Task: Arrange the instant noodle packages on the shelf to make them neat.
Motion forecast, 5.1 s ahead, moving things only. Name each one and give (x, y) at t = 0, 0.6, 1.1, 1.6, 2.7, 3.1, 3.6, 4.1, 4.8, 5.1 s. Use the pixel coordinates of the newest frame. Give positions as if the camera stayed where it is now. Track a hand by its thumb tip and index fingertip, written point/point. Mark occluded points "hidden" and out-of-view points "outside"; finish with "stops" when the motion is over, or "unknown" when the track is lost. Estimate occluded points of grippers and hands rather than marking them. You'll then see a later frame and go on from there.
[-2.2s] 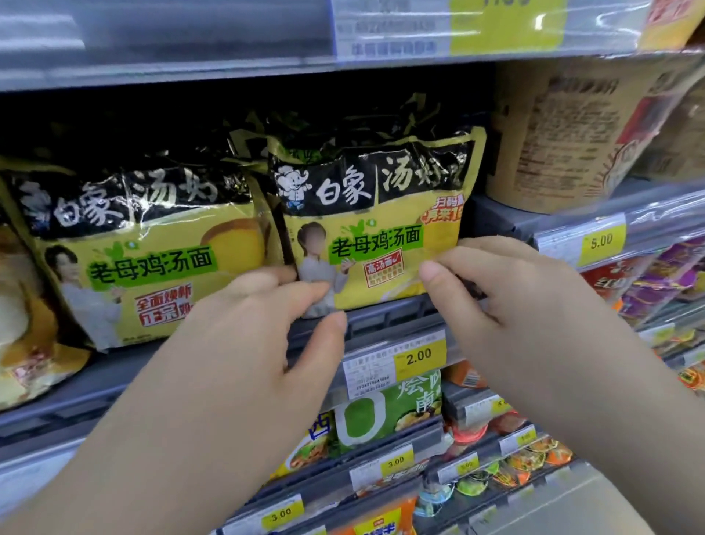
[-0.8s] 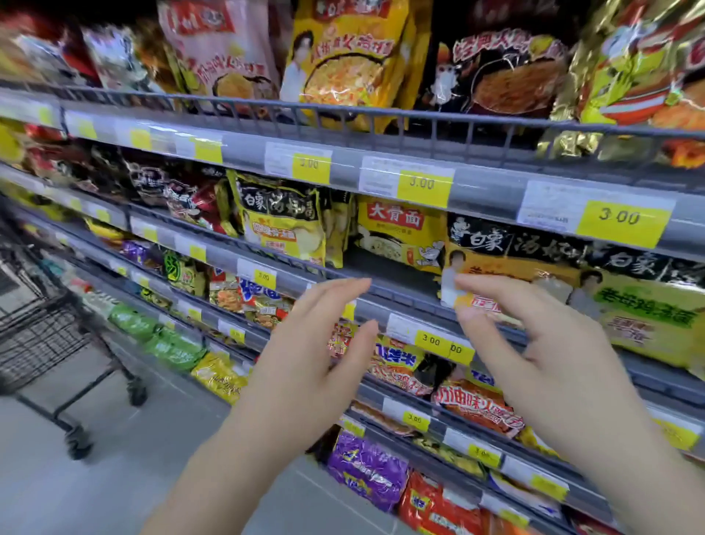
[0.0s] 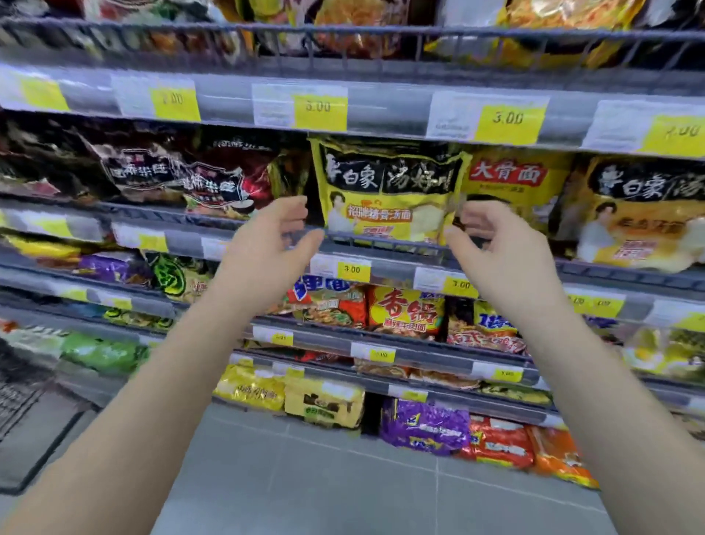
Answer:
yellow and black pork bone noodle pack: (388, 195) (383, 198) (407, 189) stops
yellow salted egg noodle pack: (545, 28) (545, 28) (545, 28) (545, 28) outside outside outside outside outside outside
left hand: (319, 227)/(305, 193) (330, 224)/(315, 186) (327, 127)/(341, 54) outside (476, 7)/outside outside outside outside outside outside
right hand: (447, 228)/(458, 209) (422, 240)/(439, 211) (476, 172)/(501, 97) outside (601, 8)/outside outside outside outside outside outside

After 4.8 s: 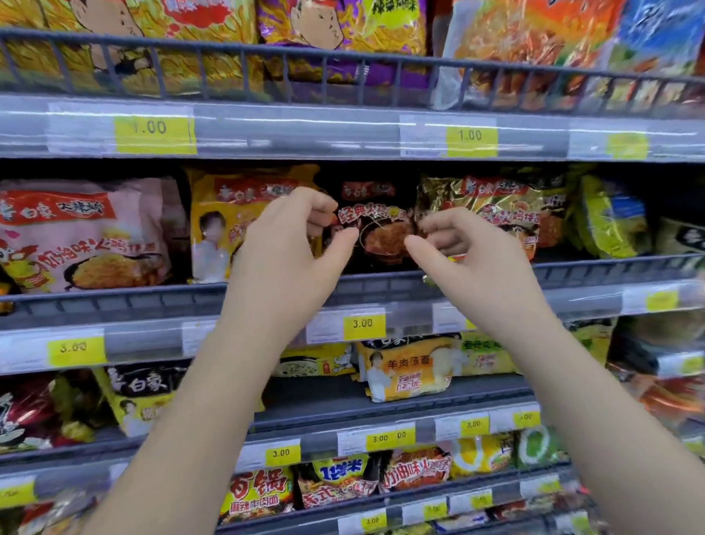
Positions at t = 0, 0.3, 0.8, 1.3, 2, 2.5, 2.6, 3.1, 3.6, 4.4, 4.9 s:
gold foil noodle pack: (490, 212) (490, 212) (481, 228) (485, 228) (460, 222) stops
orange Dayuzhu noodle pack: (523, 39) (523, 39) (523, 39) (523, 39) (523, 39) (523, 22) (522, 23) (522, 28) (517, 26) stops
blue Dayuzhu noodle pack: (655, 50) (655, 50) (655, 50) (655, 50) (655, 50) (655, 50) (655, 50) (655, 50) (655, 50) (697, 31) outside
left hand: (353, 227)/(336, 205) (471, 233)/(443, 213) (462, 252)/(421, 242) (456, 241)/(421, 223) (551, 47)/(534, 13) (474, 11)/(457, 32) (475, 13)/(458, 39) (454, 24)/(445, 50) (548, 7)/outside outside/(652, 76) outside
right hand: (411, 239)/(415, 229) (557, 223)/(560, 211) (514, 247)/(520, 223) (530, 229)/(532, 211) (674, 76)/(682, 51) (625, 31)/(622, 16) (613, 36)/(610, 23) (609, 43)/(616, 40) (680, 27)/(683, 26) outside outside

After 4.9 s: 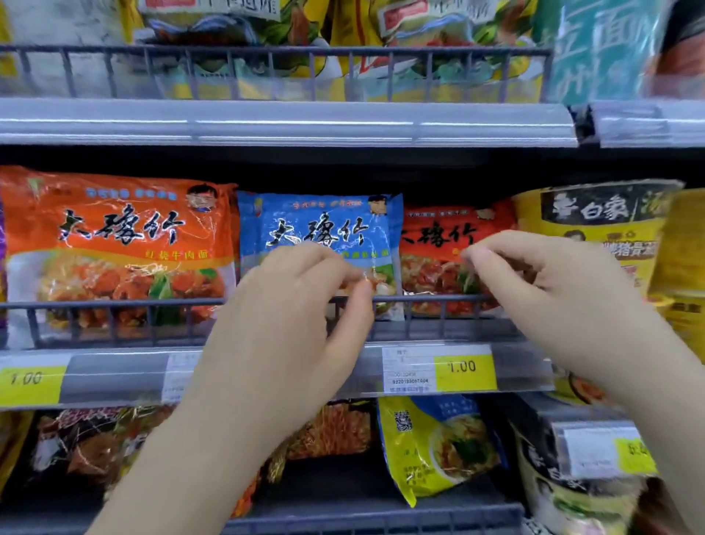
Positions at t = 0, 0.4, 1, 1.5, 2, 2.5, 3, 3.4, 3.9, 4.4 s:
blue Dayuzhu noodle pack: (322, 248) (317, 254) (305, 258) (306, 259) (304, 260) (306, 258) (307, 255) (301, 258) stops
left hand: (362, 285)/(363, 289) (443, 261)/(413, 295) (404, 264)/(394, 282) (404, 258)/(398, 284) (396, 257)/(394, 260) (391, 251)/(412, 251) (379, 262)/(415, 252) (398, 256)/(381, 243) (400, 250)/(400, 234) (383, 255)/(395, 270)
right hand: (480, 251)/(473, 280) (473, 259)/(470, 301) (511, 259)/(508, 304) (482, 267)/(501, 315) (491, 255)/(507, 318) (483, 263)/(505, 327) (487, 263)/(510, 330) (489, 261)/(516, 331) (491, 267)/(518, 338) (497, 267)/(514, 335)

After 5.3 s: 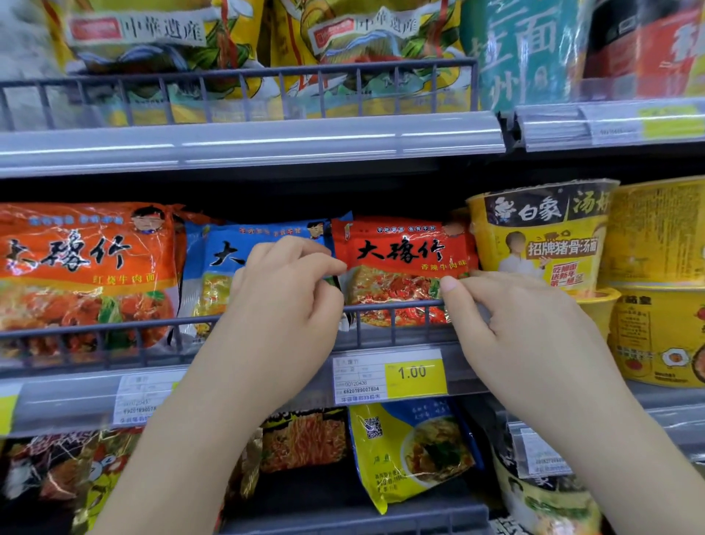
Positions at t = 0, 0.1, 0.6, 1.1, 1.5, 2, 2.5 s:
red Dayuzhu noodle pack: (405, 269) (404, 270) (374, 274) hidden hidden hidden hidden
left hand: (321, 274)/(349, 261) (323, 283)/(352, 267) (172, 335)/(212, 303) outside outside outside outside
right hand: (455, 279)/(462, 332) (461, 277)/(452, 302) (279, 321)/(272, 294) outside outside outside outside

